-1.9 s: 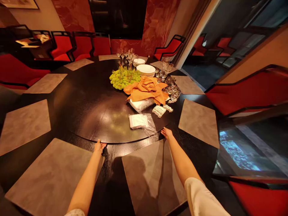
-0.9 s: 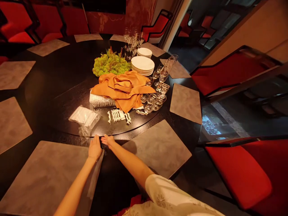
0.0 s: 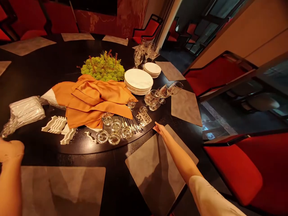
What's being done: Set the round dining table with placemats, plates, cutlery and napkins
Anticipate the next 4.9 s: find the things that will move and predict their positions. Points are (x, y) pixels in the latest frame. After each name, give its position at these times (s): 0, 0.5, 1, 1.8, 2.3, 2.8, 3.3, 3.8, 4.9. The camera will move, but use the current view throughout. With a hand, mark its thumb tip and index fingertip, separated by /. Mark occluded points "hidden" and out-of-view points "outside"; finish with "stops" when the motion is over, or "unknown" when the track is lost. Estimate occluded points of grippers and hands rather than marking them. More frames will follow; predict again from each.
dark round turntable: (92, 89) (93, 89) (96, 88) (101, 87) (105, 86) stops
large white plate: (139, 79) (139, 79) (139, 79) (115, 95) (106, 99) (141, 126) (186, 176) (174, 172) (165, 168)
small white plate: (152, 68) (152, 68) (152, 68) (152, 68) (152, 68) (152, 68) (152, 68) (152, 68) (160, 104)
right hand: (154, 123)/(154, 123) (136, 137)/(136, 139) unknown

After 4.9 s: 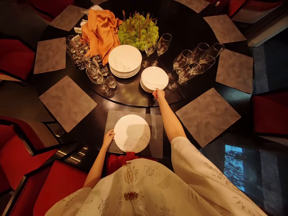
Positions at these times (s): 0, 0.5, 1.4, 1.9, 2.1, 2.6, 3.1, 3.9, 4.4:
small white plate: (155, 78) (138, 125) (134, 134) (135, 139) stops
large white plate: (125, 58) (125, 58) (125, 58) (126, 58) (126, 60) (126, 61) (180, 128) (215, 120) (217, 120)
left hand: (116, 134)/(115, 131) (128, 131)/(127, 133) (122, 138)/(121, 140) (111, 127)/(112, 130) (112, 127)/(113, 129) (110, 131)/(111, 132) (158, 125)/(156, 121) (202, 130)/(198, 131) (202, 132)/(198, 133)
right hand: (157, 88)/(155, 90) (142, 137)/(143, 139) (132, 118)/(131, 121) (127, 69)/(126, 73) (129, 71)/(128, 73) (133, 74)/(134, 71) (205, 139)/(198, 136) (229, 120)/(230, 119) (229, 117)/(233, 116)

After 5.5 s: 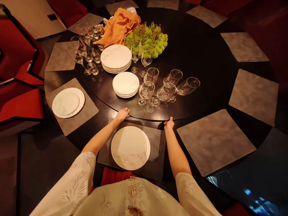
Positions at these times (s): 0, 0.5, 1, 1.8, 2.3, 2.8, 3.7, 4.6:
dark round turntable: (146, 60) (146, 61) (151, 60) (140, 76) (140, 76) (146, 65) (150, 64) (149, 64)
small white plate: (126, 83) (126, 83) (159, 91) (130, 150) (129, 148) (131, 152) stops
large white plate: (116, 56) (116, 56) (116, 56) (116, 56) (116, 56) (116, 56) (116, 56) (145, 75)
left hand: (129, 116)/(129, 111) (151, 119)/(151, 118) (177, 124)/(176, 121) (119, 152)/(118, 150) (119, 152)/(115, 153) (112, 142)/(110, 145) (129, 104)/(128, 105) (156, 125)/(155, 117)
right hand: (171, 118)/(169, 120) (164, 112)/(165, 115) (167, 102)/(167, 103) (143, 153)/(143, 150) (140, 147)/(142, 147) (158, 117)/(156, 118) (187, 116)/(189, 117) (160, 85)/(160, 86)

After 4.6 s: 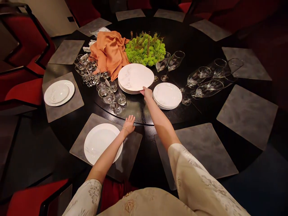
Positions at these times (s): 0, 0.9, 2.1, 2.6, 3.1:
large white plate: (136, 77) (209, 149) (193, 158) stops
small white plate: (167, 94) (167, 94) (167, 94) (168, 96) (185, 122)
left hand: (134, 126)/(134, 117) (163, 132)/(170, 135) (173, 156)/(174, 160) unknown
right hand: (143, 87)/(143, 88) (226, 127)/(224, 129) (211, 157)/(214, 156) (173, 104)/(173, 109) (196, 129)/(193, 129)

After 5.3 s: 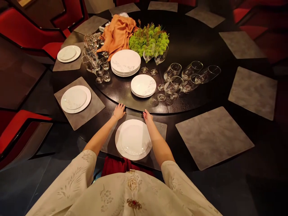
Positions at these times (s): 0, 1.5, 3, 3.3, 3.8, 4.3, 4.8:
dark round turntable: (149, 59) (166, 69) stops
large white plate: (126, 61) (163, 74) (221, 144) (221, 144) (224, 144) stops
small white plate: (144, 85) (144, 85) (144, 85) (144, 85) (192, 83) (222, 108) (223, 142)
left hand: (125, 112)/(125, 106) (181, 121)/(178, 114) (204, 157)/(202, 155) (207, 158)/(203, 157) (202, 157)/(198, 154) (219, 128)/(208, 124) (206, 149)/(203, 145)
right hand: (146, 110)/(146, 113) (175, 80)/(172, 82) (235, 147)/(237, 146) (236, 146)/(240, 146) (201, 90)/(198, 95) (225, 120)/(223, 119) (237, 145)/(232, 144)

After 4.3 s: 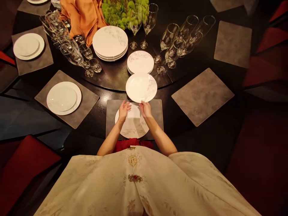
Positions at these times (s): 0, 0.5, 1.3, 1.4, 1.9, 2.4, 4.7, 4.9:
dark round turntable: (126, 33) (126, 33) (126, 33) (126, 33) (126, 33) (133, 27) (154, 30) (154, 30)
small white plate: (141, 88) (134, 120) (134, 123) stops
large white plate: (110, 41) (110, 41) (110, 41) (110, 41) (110, 41) (110, 41) (168, 44) (192, 45)
left hand: (127, 103)/(126, 100) (120, 122)/(122, 119) (116, 120)/(114, 115) (114, 120)/(113, 117) (115, 120)/(115, 119) (115, 121)/(113, 119) (187, 92)/(186, 84) (204, 85)/(198, 76)
right hand: (141, 100)/(142, 100) (144, 125)/(143, 124) (147, 122)/(149, 125) (149, 121)/(150, 122) (150, 121)/(149, 122) (158, 90)/(156, 92) (202, 40)/(198, 45) (242, 34)/(235, 40)

